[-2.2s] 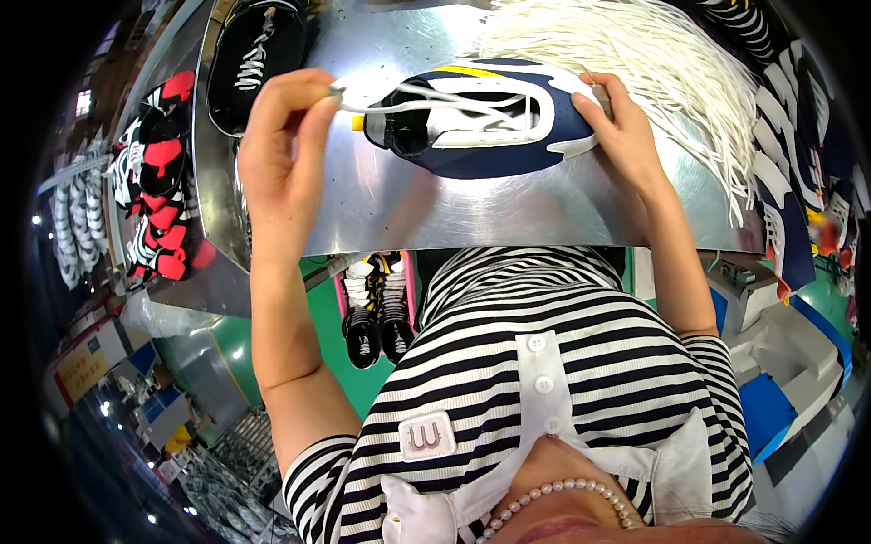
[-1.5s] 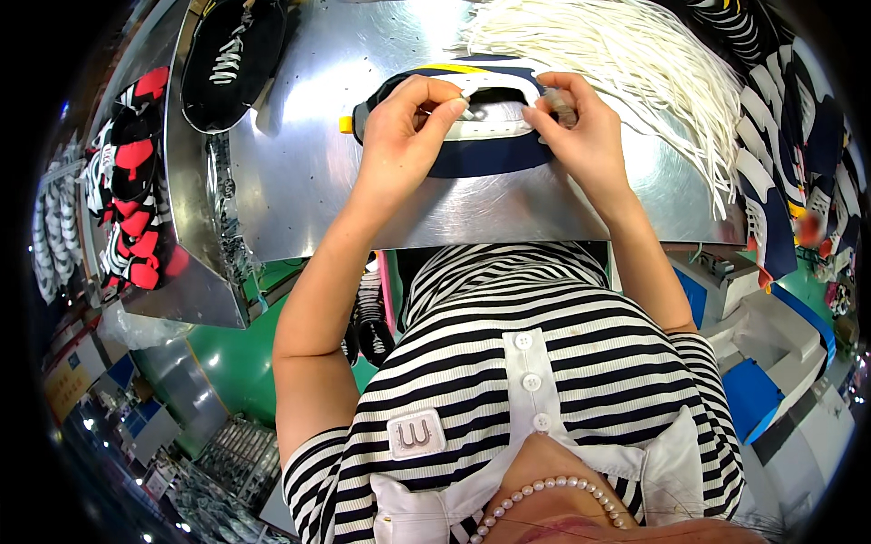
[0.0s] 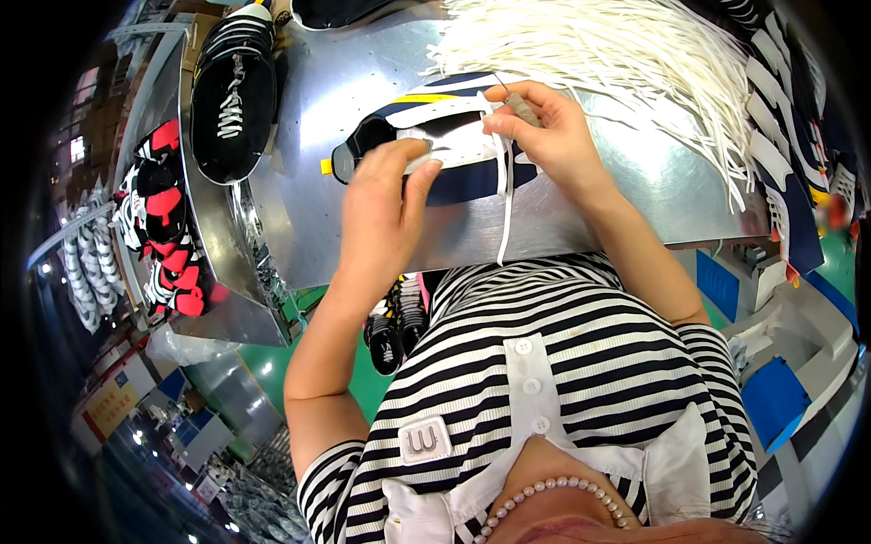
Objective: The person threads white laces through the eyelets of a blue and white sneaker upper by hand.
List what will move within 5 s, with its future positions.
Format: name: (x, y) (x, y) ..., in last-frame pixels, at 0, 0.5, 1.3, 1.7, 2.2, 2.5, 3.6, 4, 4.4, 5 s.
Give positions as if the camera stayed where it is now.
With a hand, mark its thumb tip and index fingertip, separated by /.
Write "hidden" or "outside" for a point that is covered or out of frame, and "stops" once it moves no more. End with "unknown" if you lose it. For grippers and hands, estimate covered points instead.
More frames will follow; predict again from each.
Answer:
navy and white sneaker upper: (446, 139) (450, 149) (455, 155) (452, 158) (447, 173) (441, 170) (445, 169) (435, 180) (441, 184) (433, 196)
white shoelace: (504, 166) (505, 176) (516, 204) (508, 178) (476, 160) (488, 168) (471, 178) (462, 204) (479, 197) (469, 192)
small lacing awl: (519, 106) (504, 120) (488, 105) (480, 97) hidden hidden (525, 198) (456, 185) (482, 141) (454, 141)
left hand: (435, 168)/(423, 146) (466, 128)/(473, 144) (470, 155)/(477, 153) (462, 161)/(467, 158) (196, 292)/(200, 261) (457, 207)/(447, 202) (459, 201)/(444, 193) (458, 217)/(451, 218) (465, 221)/(454, 216) (444, 179)/(415, 159)
right hand: (492, 113)/(487, 102) (484, 128)/(493, 99) (481, 145)/(493, 127) (486, 112)/(482, 107) (476, 99)/(484, 90) (491, 93)/(485, 83) (503, 193)/(512, 177) (459, 189)/(453, 176) (459, 161)/(449, 147) (446, 162)/(443, 150)

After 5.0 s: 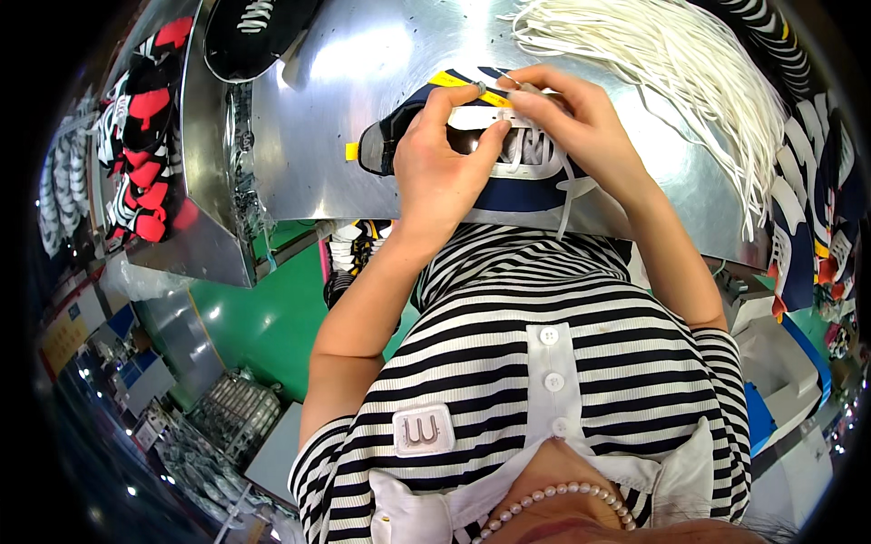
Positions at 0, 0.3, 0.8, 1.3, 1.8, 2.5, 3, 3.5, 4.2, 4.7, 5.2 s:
navy and white sneaker upper: (483, 140) (482, 139) (482, 124) (489, 98) (467, 44) (497, 90) (490, 88) (493, 88) (492, 100) (485, 114) (503, 122)
white shoelace: (524, 147) (516, 147) (517, 128) (513, 96) (495, 50) (540, 87) (528, 85) (525, 83) (518, 105) (511, 142) (515, 138)
small lacing awl: (528, 90) (547, 131) (593, 135) (562, 121) (600, 214) (580, 97) (569, 118) (559, 138) (540, 142) (509, 117) (523, 106)
left hand: (497, 127)/(470, 98) (492, 130)/(468, 100) (480, 117)/(467, 87) (502, 152)/(487, 104) (481, 91)/(479, 71) (502, 116)/(502, 98) (519, 118)/(500, 99) (522, 122)/(500, 109) (507, 147)/(498, 135) (498, 154)/(503, 148) (512, 163)/(510, 141)
right hand: (515, 107)/(510, 96) (529, 136)/(538, 123) (558, 145)/(578, 122) (545, 125)/(555, 115) (578, 230)/(579, 209) (550, 105)/(548, 95) (557, 105)/(564, 92) (555, 137)/(562, 136) (545, 140)/(553, 132) (534, 141)/(529, 126) unknown

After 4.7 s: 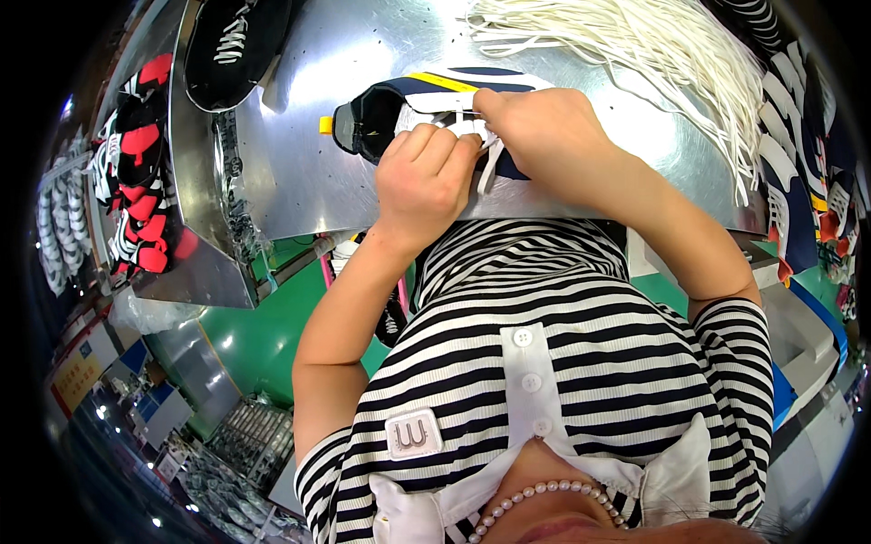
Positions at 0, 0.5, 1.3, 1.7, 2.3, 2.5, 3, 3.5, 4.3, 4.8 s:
navy and white sneaker upper: (449, 116) (468, 120) (442, 125) (451, 126) (453, 128) (447, 127) (453, 112) (453, 119) (450, 117) (455, 136)
white shoelace: (479, 139) (482, 134) (487, 125) (482, 136) (481, 130) (472, 127) (480, 108) (483, 112) (482, 107) (502, 134)
small lacing awl: (474, 114) (485, 102) (505, 81) (481, 111) (523, 83) (515, 117) (508, 136) (522, 144) (497, 148) (537, 83)
left hand: (469, 152)/(471, 145) (484, 159)/(477, 138) (467, 114)/(432, 89) (460, 125)/(439, 91) (458, 141)/(446, 94) (455, 131)/(441, 90) (443, 92)/(434, 74) (457, 157)/(442, 140) (472, 159)/(456, 136) (478, 182)/(471, 163)

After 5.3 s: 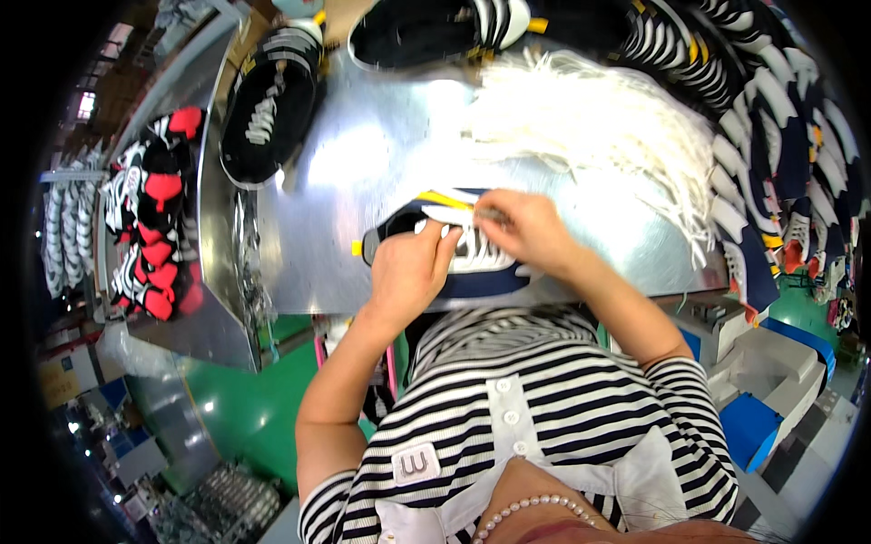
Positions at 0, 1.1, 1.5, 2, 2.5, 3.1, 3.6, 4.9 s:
navy and white sneaker upper: (452, 242) (254, 122) (282, 141) stops
white shoelace: (479, 245) (251, 119) (277, 137) stops
small lacing awl: (493, 215) (576, 52) (563, 40) (543, 23) (521, 7) hidden hidden (531, 212)
navy and white sneaker upper: (425, 30) (425, 30) (412, 38) (444, 65) (465, 154) (559, 256) (483, 205) (471, 192)
white shoelace: hidden hidden hidden hidden hidden (622, 207) hidden (511, 224)
left hand: (460, 235)/(445, 231) (315, 89)/(291, 86) (482, 54)/(465, 42) (507, 47)/(505, 42) (282, 204)/(299, 146) (394, 234)/(375, 205) (400, 191)/(403, 181) (491, 197)/(501, 202)
right hand: (480, 222)/(481, 212) (563, 51)/(566, 50) (489, 28)/(492, 23) (543, 77)/(548, 78) (512, 27)/(513, 28) (624, 189)/(612, 180) (484, 194)/(484, 195) (526, 217)/(526, 210)

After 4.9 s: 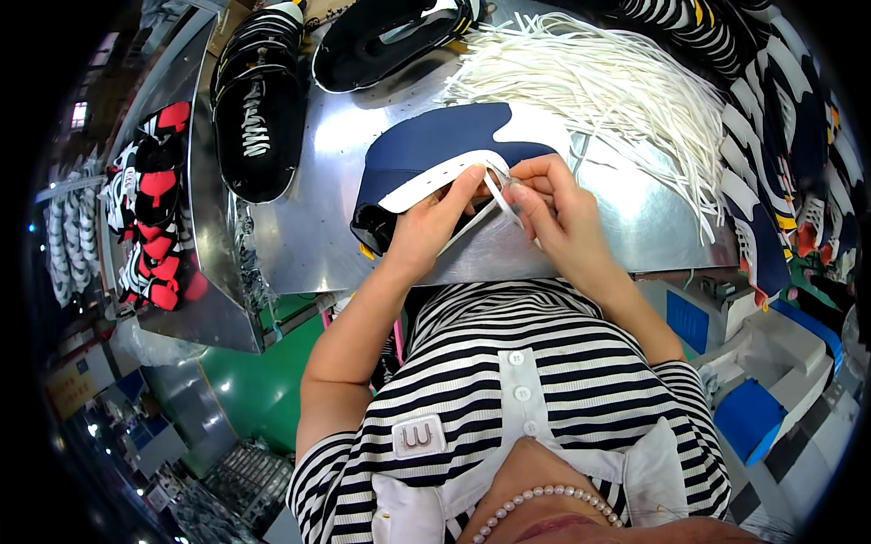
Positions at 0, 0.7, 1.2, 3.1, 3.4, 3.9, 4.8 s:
small lacing awl: (517, 184) (542, 155) (557, 137) (515, 175) (517, 207) hidden hidden
navy and white sneaker upper: (449, 166) (450, 204) (443, 182) (450, 188) (455, 192) (462, 183) (454, 182)
white shoelace: (495, 197) (583, 194) (520, 230) (489, 200) (485, 191) (475, 192) (458, 195)
left hand: (474, 169)/(488, 173) (494, 203)/(495, 182) (454, 177)/(457, 183) (476, 186)/(464, 187) (473, 192)/(461, 190) (450, 205)/(457, 188) (435, 200)/(433, 214)
right hand: (511, 190)/(512, 182) (498, 185)/(508, 175) (512, 161)/(522, 138) (507, 185)/(510, 173) (506, 211)/(510, 203) (490, 210)/(495, 186) (478, 178)/(502, 133)

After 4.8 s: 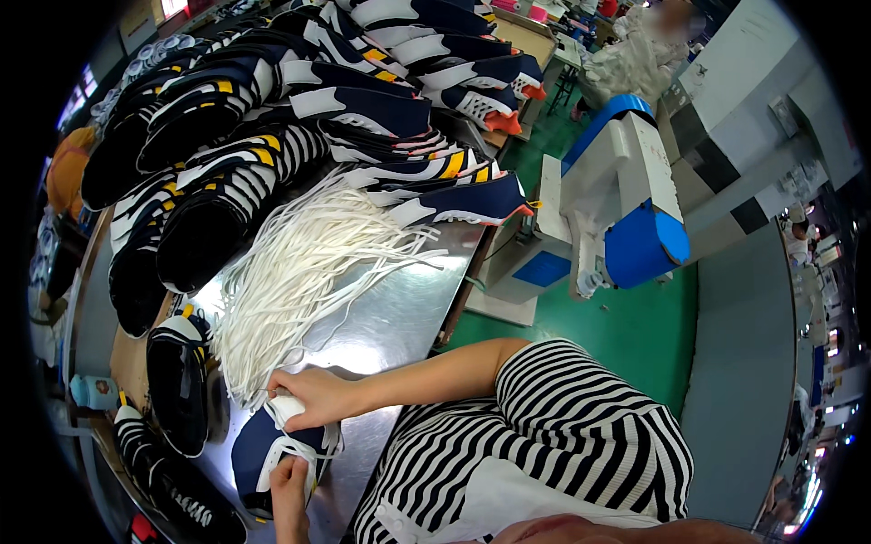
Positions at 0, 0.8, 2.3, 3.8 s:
small lacing awl: hidden (305, 375) (316, 346) (282, 355)
navy and white sneaker upper: (283, 452) (288, 445) (279, 426) (285, 426)
white shoelace: (302, 446) (319, 430) (263, 445) (268, 432)
left hand: (301, 459)/(312, 466) (300, 443)/(302, 439) (215, 535)/(217, 539) (246, 453)/(252, 445)
right hand: (293, 432)/(274, 393) (296, 401)/(295, 384) (308, 374)/(308, 354) (277, 375)/(284, 365)

